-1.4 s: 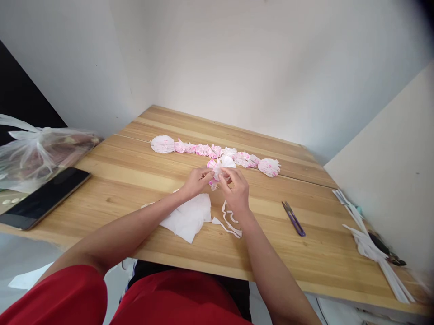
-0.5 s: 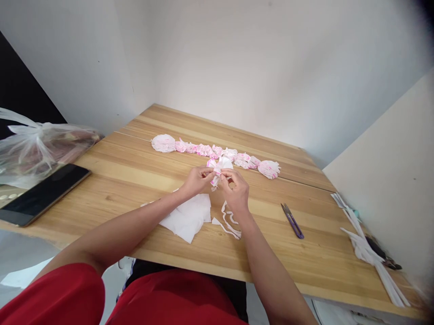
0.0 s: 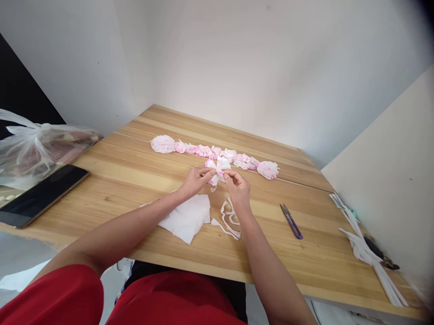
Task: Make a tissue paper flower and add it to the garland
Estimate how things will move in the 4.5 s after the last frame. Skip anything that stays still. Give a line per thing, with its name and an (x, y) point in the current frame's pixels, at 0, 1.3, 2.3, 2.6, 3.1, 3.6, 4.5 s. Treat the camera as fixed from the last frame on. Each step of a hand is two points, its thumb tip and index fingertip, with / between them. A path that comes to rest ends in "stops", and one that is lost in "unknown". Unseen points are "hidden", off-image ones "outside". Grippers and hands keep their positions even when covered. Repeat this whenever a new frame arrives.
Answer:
left hand: (215, 172)/(218, 177) (215, 172)/(214, 178) (217, 175)/(213, 182) (214, 172)/(207, 182) (215, 174)/(208, 184) (218, 173)/(209, 185) (212, 165)/(207, 178)
right hand: (225, 174)/(222, 173) (221, 176)/(219, 177) (223, 176)/(220, 177) (224, 175)/(221, 177) (226, 173)/(225, 173) (224, 175)/(220, 179) (216, 178)/(218, 184)

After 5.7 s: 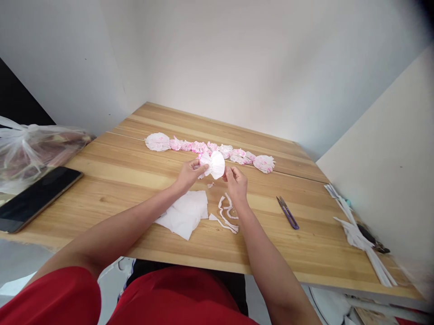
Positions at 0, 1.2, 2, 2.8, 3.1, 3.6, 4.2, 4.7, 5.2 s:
pink and white tissue paper flower: (212, 164) (209, 159) (211, 163) (210, 163) (211, 163) (212, 160) (203, 163) (195, 162) (201, 170)
long twisted white tissue strip: (223, 218) (223, 218) (223, 218) (223, 218) (223, 218) (223, 218) (223, 218) (223, 218) (213, 190)
short twisted white tissue strip: hidden (229, 201) (228, 202) (240, 193) (240, 193) (240, 193) (240, 193) hidden hidden
short twisted white tissue strip: (229, 214) (229, 214) (228, 216) (240, 210) (241, 209) (242, 211) (242, 211) hidden hidden
left hand: (211, 165)/(205, 171) (207, 163)/(204, 165) (209, 165)/(206, 167) (209, 165)/(206, 166) (209, 165)/(206, 167) (210, 164)/(207, 164) (201, 166)/(199, 167) (194, 165)/(192, 168) (198, 170)/(196, 175)
right hand: (227, 167)/(224, 174) (234, 194)/(236, 197) (231, 210)/(231, 211) (249, 215)/(246, 215) (248, 218)/(247, 221) (295, 285)/(291, 293) (247, 221)/(248, 198) (226, 223)/(221, 194) (220, 194)/(213, 187)

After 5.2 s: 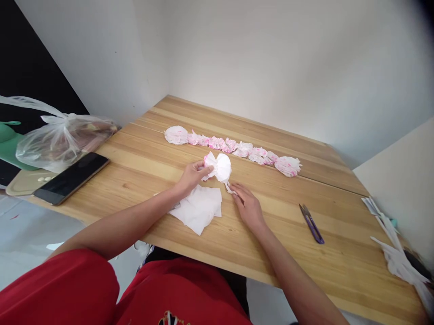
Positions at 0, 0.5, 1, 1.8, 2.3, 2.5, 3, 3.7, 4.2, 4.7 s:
pink and white tissue paper flower: (218, 167) (220, 168) (227, 175) (257, 181) (257, 183) stops
long twisted white tissue strip: (229, 189) (232, 192) (238, 199) stops
left hand: (215, 166)/(212, 171) (218, 169)/(212, 174) (222, 177)/(213, 183) (187, 155)/(189, 147) (175, 170)/(179, 160) (158, 194)/(165, 179) (158, 179)/(163, 170) (166, 181)/(171, 172) (122, 269)/(133, 250) (141, 282)/(140, 286)
right hand: (235, 193)/(228, 186) (238, 193)/(235, 184) (238, 185)/(238, 163) (258, 184)/(259, 182) (258, 186)/(258, 184) stops

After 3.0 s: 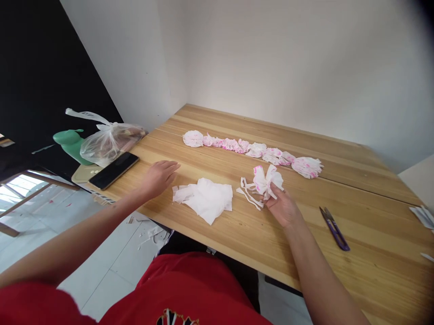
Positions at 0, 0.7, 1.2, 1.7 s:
left hand: (176, 174)/(180, 167) (183, 177)/(187, 170) (145, 247)/(154, 232) (160, 255)/(159, 258)

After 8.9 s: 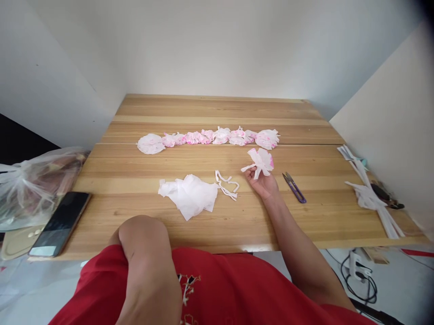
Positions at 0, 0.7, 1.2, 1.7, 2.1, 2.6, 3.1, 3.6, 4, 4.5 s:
pink and white tissue paper flower: (260, 162) (260, 161) (257, 163) (257, 162) (257, 163) (256, 164) (257, 163) (258, 164) (255, 163) (228, 160)
white tissue sheet: (191, 195) (191, 195) (191, 195) (190, 203) (189, 208) (189, 208) (189, 208) (193, 208) (195, 213) (200, 211)
long twisted white tissue strip: (223, 189) (223, 189) (223, 189) (223, 189) (223, 189) (238, 198) (244, 206) (240, 204) stops
short twisted white tissue strip: (224, 179) (224, 179) (224, 179) (224, 179) (226, 183) (229, 190) (232, 198) (237, 196) stops
short twisted white tissue strip: (236, 184) (236, 184) (236, 184) (236, 184) (236, 184) (243, 193) (250, 204) stops
right hand: (257, 165)/(259, 162) (258, 164)/(259, 162) (256, 165)/(258, 164) (257, 165)/(258, 165) (256, 165)/(257, 165) (255, 166)/(257, 165) (256, 165)/(258, 166) (257, 166)/(258, 165) (256, 163)/(255, 165) (236, 161)/(232, 154)

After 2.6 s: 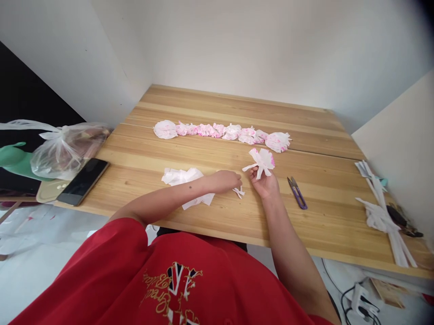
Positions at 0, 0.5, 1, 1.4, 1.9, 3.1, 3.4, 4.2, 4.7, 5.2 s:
pink and white tissue paper flower: (262, 162) (263, 161) (263, 162) (261, 160) (232, 148) (233, 121) (229, 123) (222, 121) (225, 123) (228, 126)
white tissue sheet: (190, 186) (190, 186) (194, 189) (195, 191) (199, 193) stops
short twisted white tissue strip: (230, 181) (231, 188) (237, 187) stops
short twisted white tissue strip: (243, 186) (248, 196) stops
left hand: (234, 185)/(236, 189) (231, 207)/(244, 191) (196, 196)/(200, 176) (200, 188)/(207, 181) (206, 153)/(215, 145) (220, 115)/(230, 108) (223, 115)/(229, 107) (223, 120)/(223, 102) (227, 122)/(229, 105) (237, 130)/(230, 101)
right hand: (261, 164)/(262, 163) (262, 164)/(263, 164) (262, 164)/(264, 163) (261, 160)/(260, 161) (239, 149)/(238, 144) (242, 126)/(248, 99) (242, 131)/(244, 97) (251, 124)/(252, 103) (234, 133)/(236, 109) (237, 132)/(235, 110)

